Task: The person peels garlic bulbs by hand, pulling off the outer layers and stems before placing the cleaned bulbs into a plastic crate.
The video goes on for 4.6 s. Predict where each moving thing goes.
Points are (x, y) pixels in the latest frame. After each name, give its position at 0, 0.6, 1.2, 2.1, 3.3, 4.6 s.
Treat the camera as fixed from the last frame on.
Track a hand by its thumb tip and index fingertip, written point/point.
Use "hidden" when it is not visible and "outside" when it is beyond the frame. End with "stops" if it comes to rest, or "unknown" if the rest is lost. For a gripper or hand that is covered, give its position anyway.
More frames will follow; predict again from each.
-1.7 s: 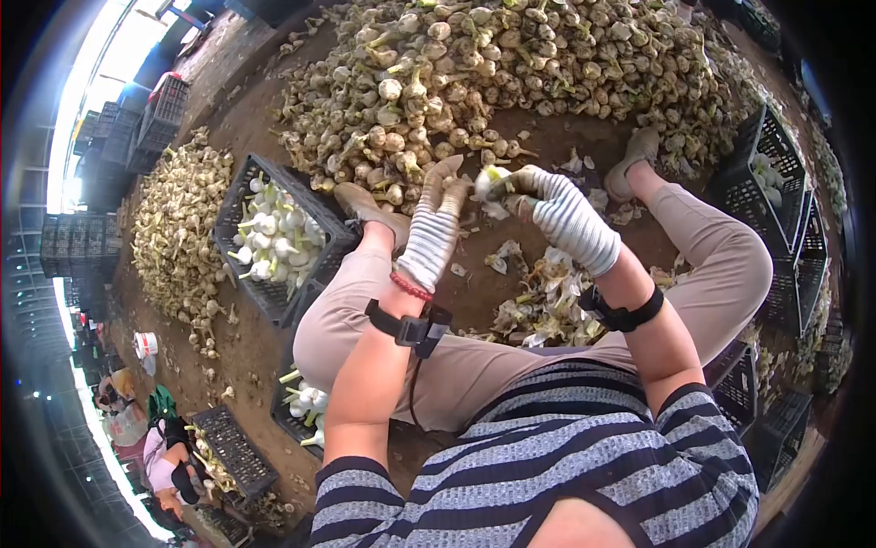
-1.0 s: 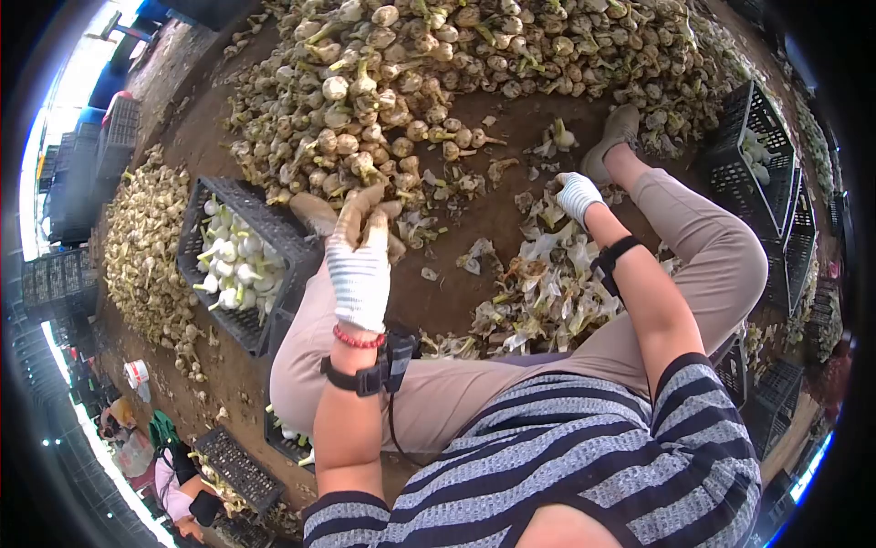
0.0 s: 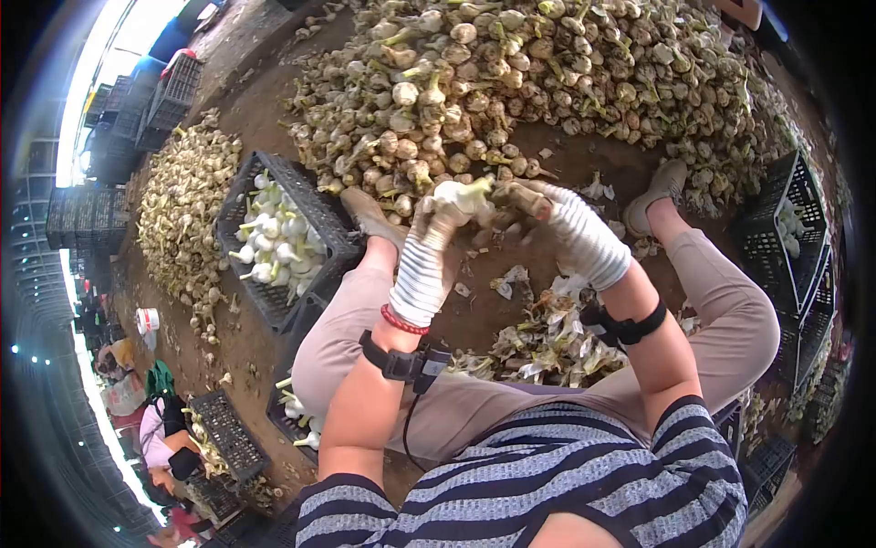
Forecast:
garlic bulb: (458, 200) (478, 224) (473, 229) (500, 252) (479, 252) (497, 255)
left hand: (454, 208)/(466, 183) (466, 227)/(470, 201) (459, 232)/(449, 223) (464, 263)/(473, 251) (470, 256)/(462, 252) (484, 264)/(475, 257)
right hand: (528, 204)/(501, 197) (505, 211)/(496, 197) (559, 252)/(565, 225) (582, 240)/(575, 226) (505, 272)/(508, 251) (521, 267)/(527, 251)

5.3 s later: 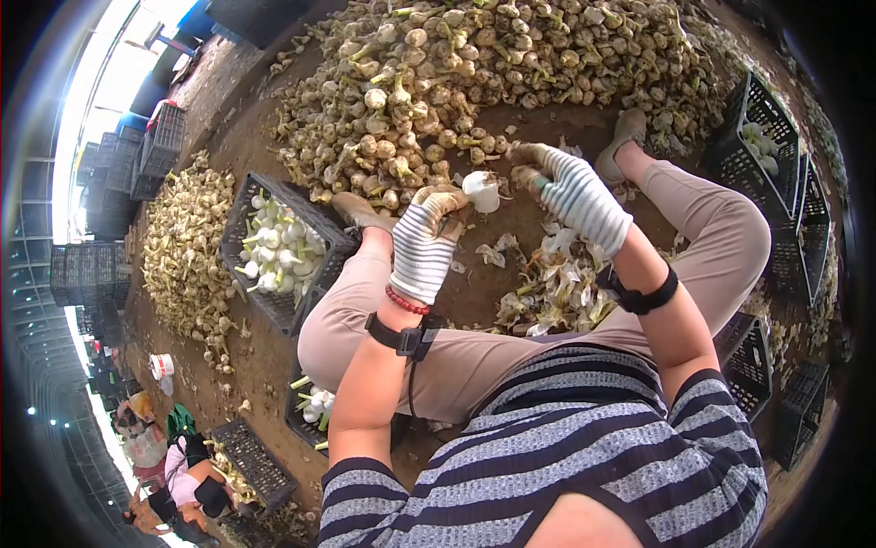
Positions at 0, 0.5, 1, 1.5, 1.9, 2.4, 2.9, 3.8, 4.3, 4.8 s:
garlic bulb: (480, 190) (480, 190) (488, 210) (263, 244) hidden hidden hidden hidden hidden hidden
garlic bulb: hidden hidden hidden hidden (497, 141) (492, 149) (419, 157) (420, 160) (425, 182) (421, 181)
left hand: (457, 215)/(463, 198) (464, 216)/(467, 205) (486, 251)/(489, 242) (263, 259)/(248, 263) (392, 160)/(393, 155) (427, 178)/(425, 169) (443, 176)/(415, 146) (437, 176)/(416, 151) (397, 159)/(435, 163) (395, 172)/(404, 173)
right hand: (525, 173)/(518, 151) (518, 168)/(514, 152) (482, 146)/(463, 185) (498, 194)/(484, 179) (516, 178)/(515, 176) (490, 148)/(497, 140) (457, 140)/(440, 155) (443, 144)/(434, 144) (472, 177)/(448, 162) (507, 179)/(494, 167)

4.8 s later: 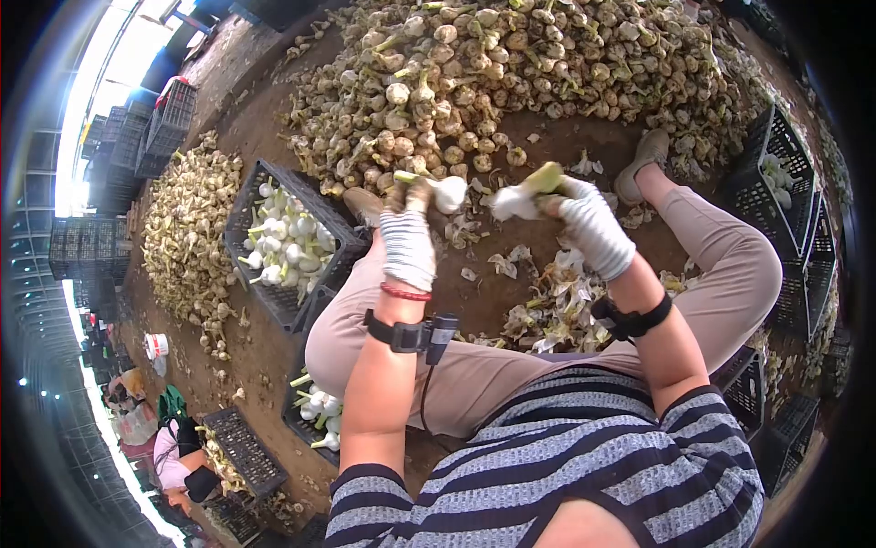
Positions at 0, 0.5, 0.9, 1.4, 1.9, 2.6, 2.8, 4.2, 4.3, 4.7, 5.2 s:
garlic bulb: (449, 193) (482, 188) (480, 184) (470, 185) (444, 174) (469, 220) (459, 204) (467, 240) (481, 252) (454, 235) (288, 240)
garlic bulb: (516, 156) (516, 156) (516, 156) (516, 156) (516, 156) (471, 193) (470, 188) (501, 187) (501, 196) (502, 216) (270, 212)
left hand: (421, 180)/(430, 182) (476, 207)/(480, 185) (475, 205)/(477, 184) (436, 178)/(447, 172) (405, 176)/(423, 174) (480, 191)/(465, 172) (491, 197)/(457, 158) (469, 191)/(469, 185) (492, 202)/(491, 193) (480, 218)/(485, 210) (308, 224)/(297, 211)
right hand: (539, 201)/(526, 185) (506, 192)/(516, 182) (511, 191)/(511, 181) (537, 206)/(529, 194) (507, 243)/(498, 239) (507, 149)/(489, 138) (525, 148)/(514, 131) (521, 217)/(506, 206) (521, 229)/(505, 214) (575, 192)/(566, 185) (547, 207)/(540, 193)

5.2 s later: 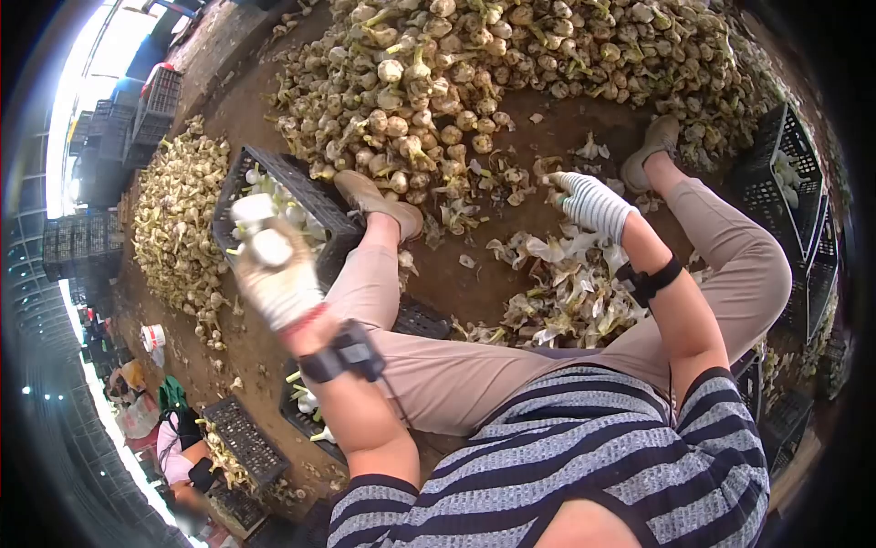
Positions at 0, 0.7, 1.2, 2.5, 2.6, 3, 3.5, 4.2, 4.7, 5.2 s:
garlic bulb: hidden (502, 151) (488, 156) (487, 180) (491, 173) (476, 180) (484, 186) (487, 200) (493, 205) (505, 211)
left hand: (291, 228)/(279, 212) (435, 171)/(429, 156) (483, 190)/(457, 142) (486, 201)/(466, 166) (456, 185)/(454, 164) (464, 185)/(471, 170) (491, 210)/(495, 182) (504, 220)/(475, 174) (504, 229)/(491, 187) (519, 236)/(507, 186)
right hand: (554, 199)/(547, 183) (504, 154)/(499, 144) (525, 136)/(485, 138) (523, 180)/(507, 164) (523, 189)/(508, 174) (514, 200)/(501, 186) (521, 186)/(512, 180) (574, 189)/(575, 160) (525, 206)/(525, 200) (536, 198)/(535, 190)

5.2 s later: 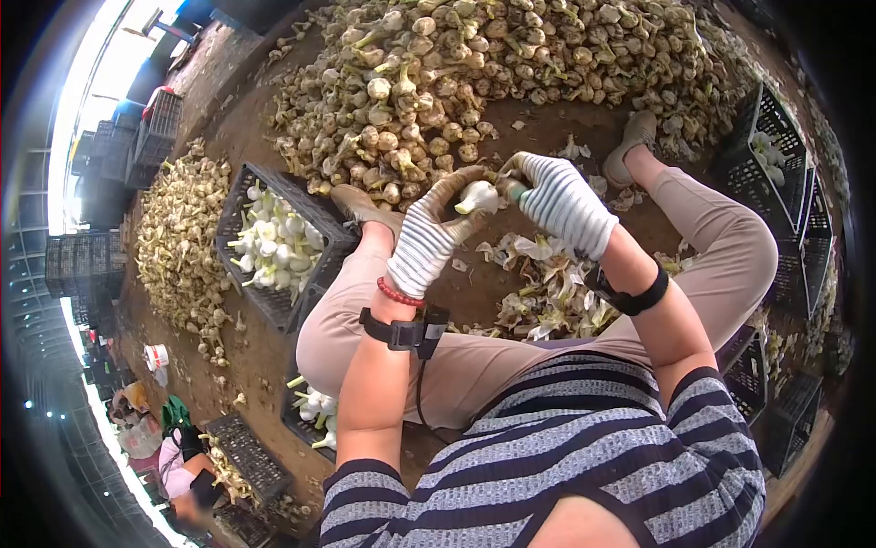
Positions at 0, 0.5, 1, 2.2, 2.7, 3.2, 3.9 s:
left hand: (493, 216)/(480, 175) (493, 215)/(472, 168) (485, 214)/(461, 175) stops
right hand: (509, 184)/(508, 178) (506, 187)/(488, 174) (521, 182)/(491, 176) (499, 189)/(487, 176) (499, 191)/(490, 179) (512, 194)/(501, 179) (514, 193)/(502, 180)

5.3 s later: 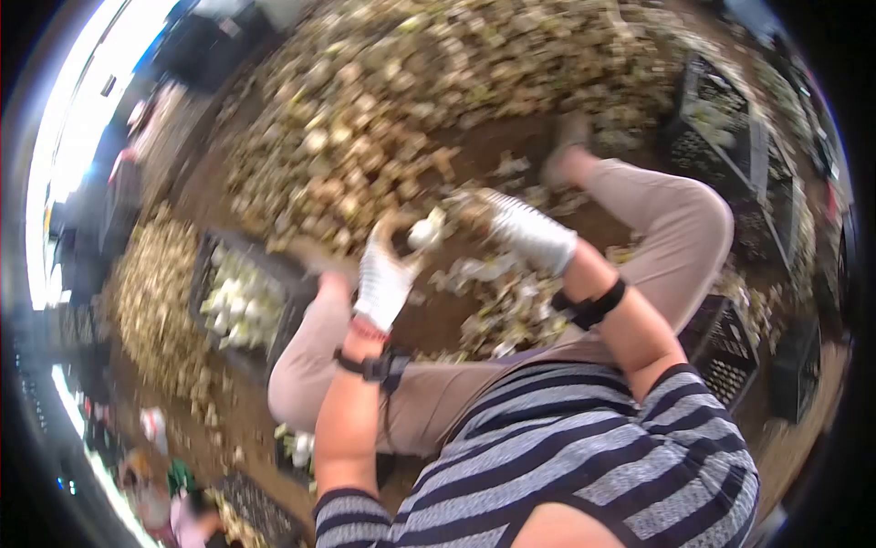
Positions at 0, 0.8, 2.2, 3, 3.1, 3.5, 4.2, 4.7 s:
garlic bulb: (424, 233) (736, 118) hidden hidden hidden hidden hidden hidden
garlic bulb: hidden hidden (369, 208) (392, 220) (389, 218) (397, 218) (424, 244) (425, 239)
left hand: (431, 249)/(414, 224) (364, 208)/(349, 175) (386, 223)/(363, 200) (413, 240)/(380, 211) (414, 240)/(379, 209) (412, 239)/(380, 210) (411, 239)/(413, 235) (406, 247)/(407, 240)
right hand: (459, 223)/(445, 214) (723, 123)/(719, 107) (391, 171)/(379, 178) (403, 211)/(396, 209) (409, 215)/(395, 209) (412, 214)/(404, 208) (448, 242)/(438, 233) (489, 230)/(475, 207)

